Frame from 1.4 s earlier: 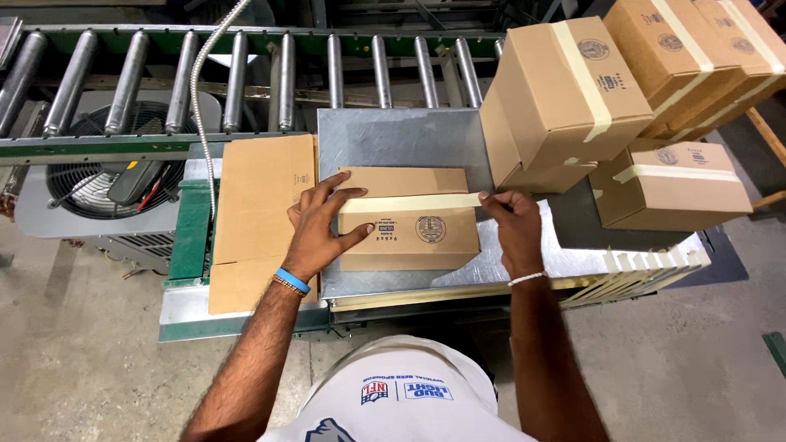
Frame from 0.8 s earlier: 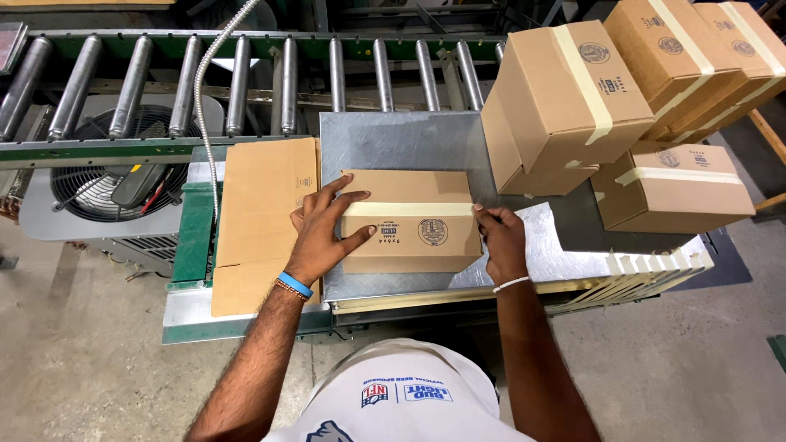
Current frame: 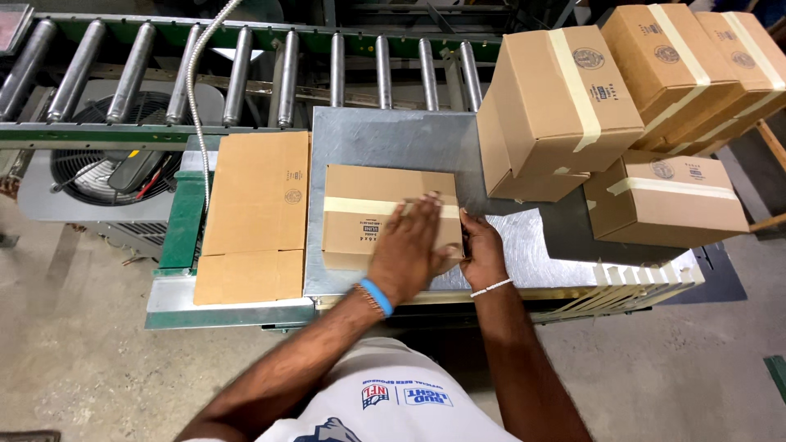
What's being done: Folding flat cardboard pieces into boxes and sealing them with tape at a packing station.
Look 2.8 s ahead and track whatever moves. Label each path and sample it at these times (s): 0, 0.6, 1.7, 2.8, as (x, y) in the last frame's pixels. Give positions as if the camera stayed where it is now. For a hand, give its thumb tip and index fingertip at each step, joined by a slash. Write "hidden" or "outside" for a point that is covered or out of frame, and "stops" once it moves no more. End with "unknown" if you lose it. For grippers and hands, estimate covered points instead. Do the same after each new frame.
small printed cardboard box: (391, 219) (395, 220) (400, 219) outside
strip of cream masking tape: (388, 207) (388, 207) (400, 210) outside
left hand: (462, 249)/(441, 206) (362, 230)/(343, 192) (366, 233)/(331, 192) (742, 245)/(737, 147)
right hand: (459, 208)/(455, 214) (459, 212)/(446, 215) (453, 210)/(438, 213) outside

